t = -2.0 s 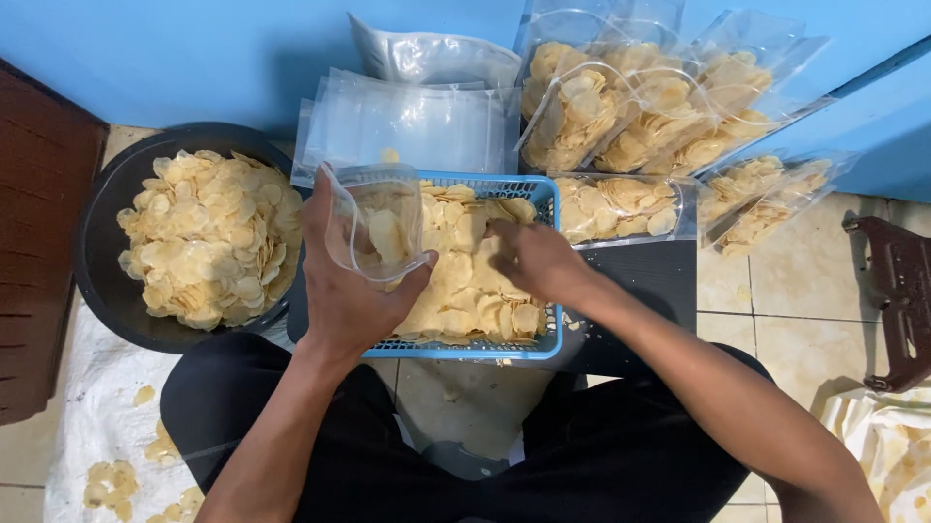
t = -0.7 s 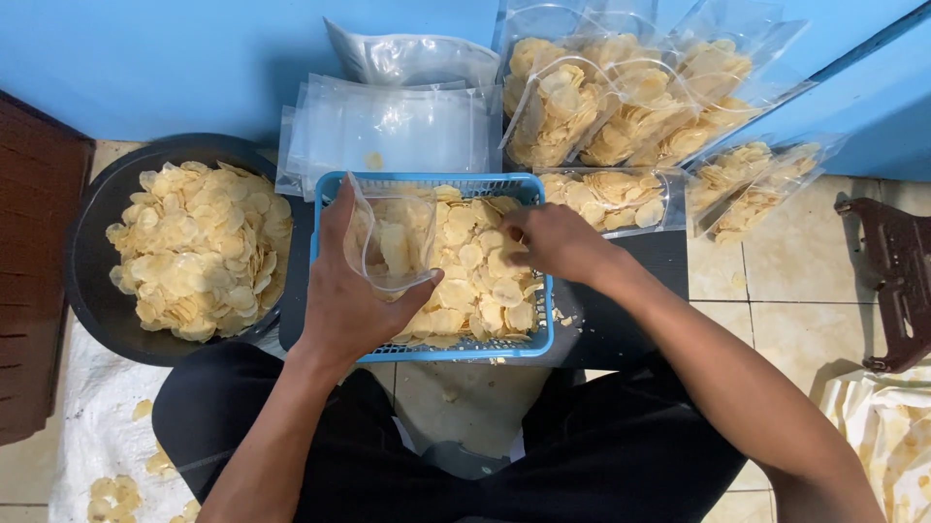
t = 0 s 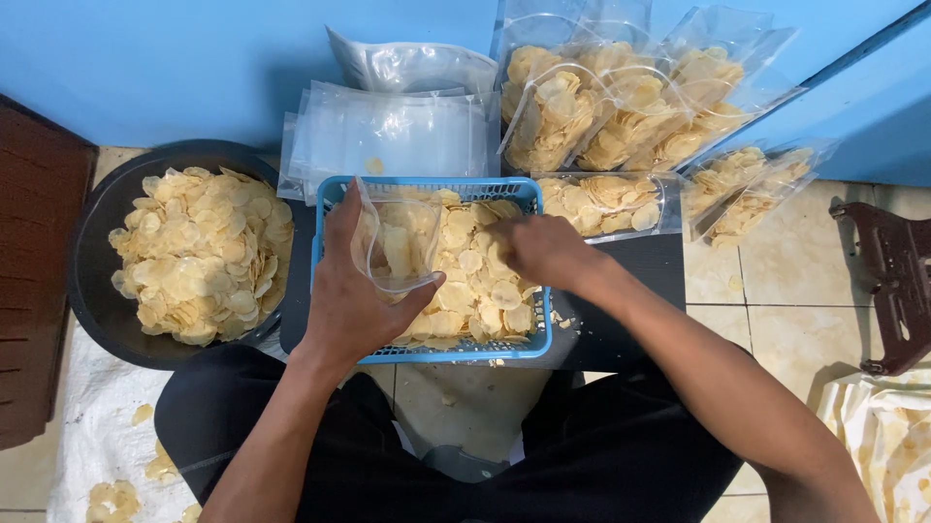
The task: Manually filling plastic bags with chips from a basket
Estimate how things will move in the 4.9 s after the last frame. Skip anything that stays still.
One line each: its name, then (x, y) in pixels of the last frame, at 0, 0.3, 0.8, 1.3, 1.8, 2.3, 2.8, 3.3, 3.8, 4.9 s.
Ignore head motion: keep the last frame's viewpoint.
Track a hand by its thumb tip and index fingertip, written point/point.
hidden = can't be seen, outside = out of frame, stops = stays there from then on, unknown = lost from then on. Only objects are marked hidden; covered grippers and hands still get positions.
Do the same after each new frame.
clear plastic pouch with chips: (399, 240) (397, 241) (399, 239) (408, 243) (414, 240) (406, 242) (404, 240) (408, 240) (410, 242) (421, 245)
small bunch of chips: hidden hidden hidden (485, 219) (444, 216) hidden hidden hidden hidden hidden
left hand: (436, 277)/(349, 178) (435, 275)/(346, 175) (437, 279)/(349, 180) (449, 287)/(353, 177) (450, 285)/(361, 174) (448, 287)/(355, 183) (447, 285)/(354, 180) (449, 284)/(358, 180) (448, 287)/(362, 183) (459, 293)/(365, 187)
right hand: (508, 258)/(494, 240) (504, 262)/(497, 247) (487, 265)/(478, 249) (481, 220)/(478, 203) (477, 231)/(458, 190) (511, 216)/(502, 212) (510, 236)/(519, 246) (503, 270)/(499, 248) (511, 272)/(509, 258) (462, 256)/(451, 228)

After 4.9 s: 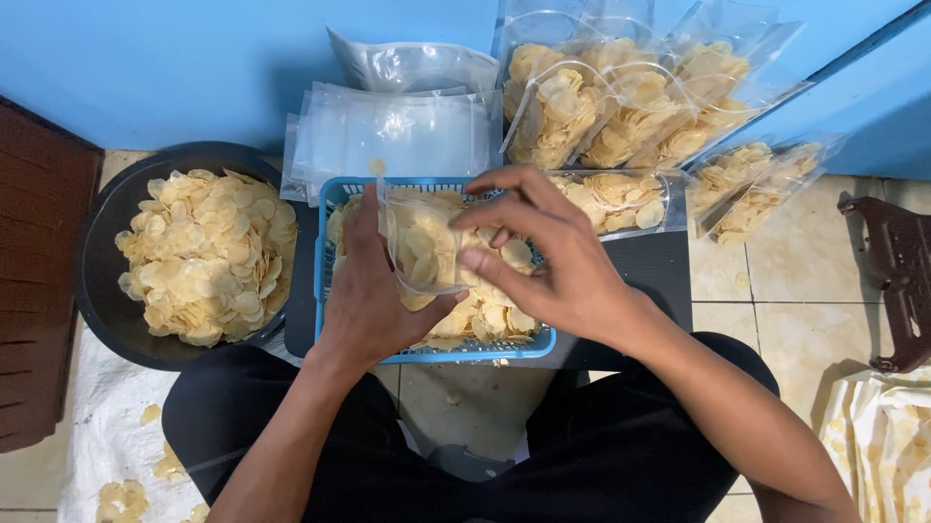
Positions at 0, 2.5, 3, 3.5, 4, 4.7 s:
clear plastic pouch with chips: (422, 245) (464, 268) (451, 261) (371, 259) (393, 255) (416, 259)
left hand: (460, 293)/(366, 188) outside (499, 331)/(385, 189) (428, 288)/(329, 187) (441, 280)/(341, 188) (452, 289)/(369, 194)
right hand: (461, 257)/(450, 229) (506, 220)/(501, 216) (472, 233)/(471, 208) (467, 255)/(465, 244) (492, 255)/(482, 237) (524, 250)/(510, 245)

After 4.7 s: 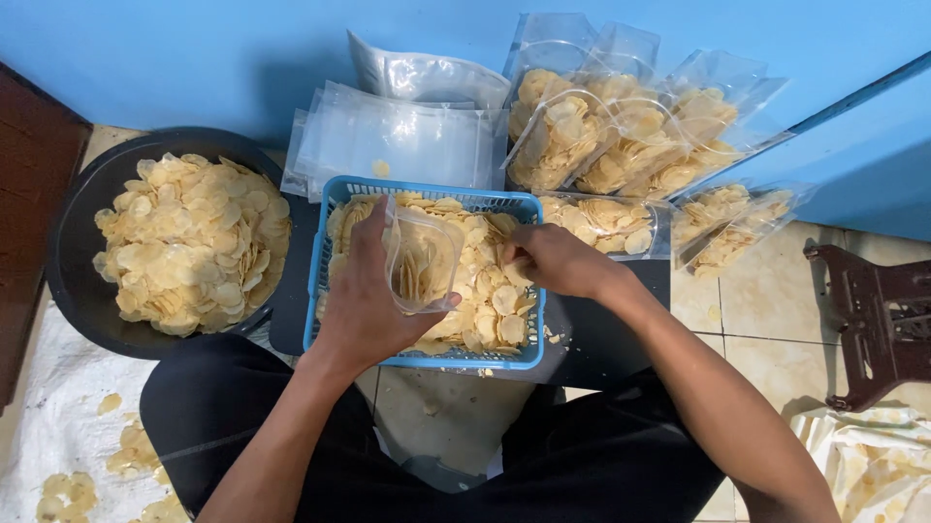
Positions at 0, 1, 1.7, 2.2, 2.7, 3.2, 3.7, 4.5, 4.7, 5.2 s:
clear plastic pouch with chips: (423, 261) (442, 257) (435, 258) (436, 257) (433, 258) (440, 260) (442, 259) (405, 252) (419, 253) (423, 257)
small bunch of chips: hidden hidden hidden hidden (512, 261) (509, 219) (436, 262) hidden hidden hidden
left hand: (455, 293)/(383, 193) (476, 306)/(396, 189) (471, 302)/(390, 189) (471, 303)/(391, 189) (469, 303)/(388, 191) (472, 303)/(397, 193) (474, 302)/(398, 193) (452, 288)/(357, 182) (456, 290)/(373, 184) (457, 293)/(378, 188)
right hand: (521, 264)/(507, 258) (519, 222)/(510, 200) (506, 302)/(502, 295) (521, 265)/(515, 261) (524, 258)/(517, 249) (521, 229)/(515, 176) (506, 244)/(489, 211) (499, 291)/(484, 255) (517, 284)/(499, 259) (519, 276)/(497, 260)

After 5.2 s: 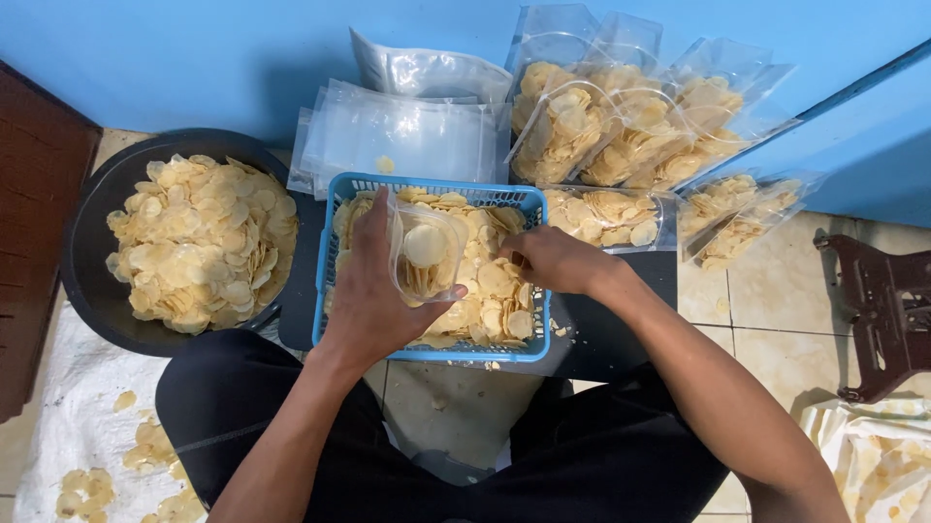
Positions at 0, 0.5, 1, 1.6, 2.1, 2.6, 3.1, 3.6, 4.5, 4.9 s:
small bunch of chips: hidden (506, 237) (461, 247) hidden hidden hidden hidden hidden hidden hidden
left hand: (460, 287)/(380, 184) (462, 292)/(391, 189) (466, 291)/(402, 184) (467, 290)/(396, 186) (463, 289)/(394, 186) (468, 287)/(396, 182) (471, 290)/(402, 187) (472, 290)/(391, 181) (469, 291)/(391, 183) (468, 285)/(389, 163)
right hand: (523, 270)/(500, 254) (509, 228)/(506, 218) (475, 255)/(481, 231) (521, 261)/(525, 258) (505, 267)/(488, 249) (504, 268)/(499, 244) (474, 246)/(464, 220) (531, 209)/(522, 197) (515, 211)/(514, 206) (502, 239)/(491, 225)

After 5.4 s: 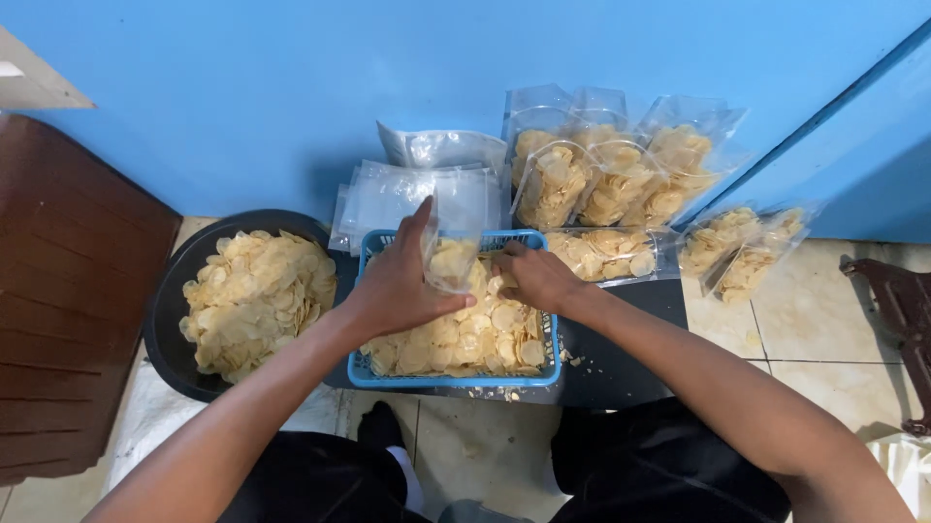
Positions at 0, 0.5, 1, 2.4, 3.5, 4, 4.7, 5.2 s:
clear plastic pouch with chips: (452, 253) (449, 285) (452, 276) (440, 273) (451, 277) stops
left hand: (472, 302)/(431, 196) (467, 335)/(435, 222) (467, 324)/(437, 220) (464, 319)/(427, 217) (476, 324)/(442, 221) (473, 323)/(438, 216) stops
right hand: (502, 296)/(497, 271) (499, 279)/(499, 270) (464, 245)/(448, 231) (520, 278)/(532, 285) (475, 257)/(468, 220) (524, 256)/(521, 254) (528, 269)/(523, 260) (525, 294)/(524, 293)

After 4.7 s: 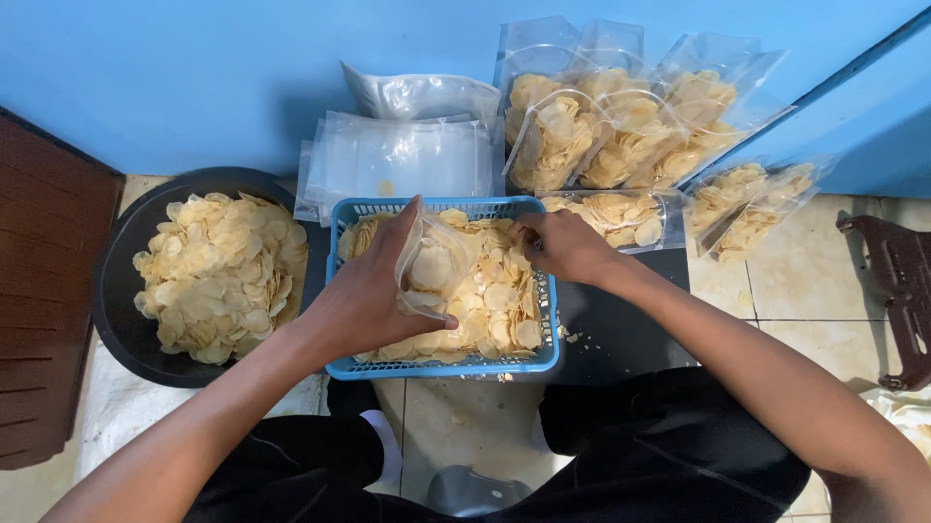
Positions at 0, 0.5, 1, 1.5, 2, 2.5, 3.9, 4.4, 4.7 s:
small bunch of chips: hidden hidden hidden hidden hidden hidden hidden (525, 215) (446, 262)
left hand: (458, 326)/(418, 198) (460, 319)/(424, 192) (456, 320)/(424, 195) (464, 319)/(440, 197) stops
right hand: (524, 245)/(517, 233) (519, 269)/(518, 267) (515, 245)/(518, 242) (500, 244)/(497, 227) (514, 207)/(504, 213) (495, 306)/(495, 290) (510, 309)/(507, 295) (516, 222)/(519, 193) (502, 259)/(468, 218)

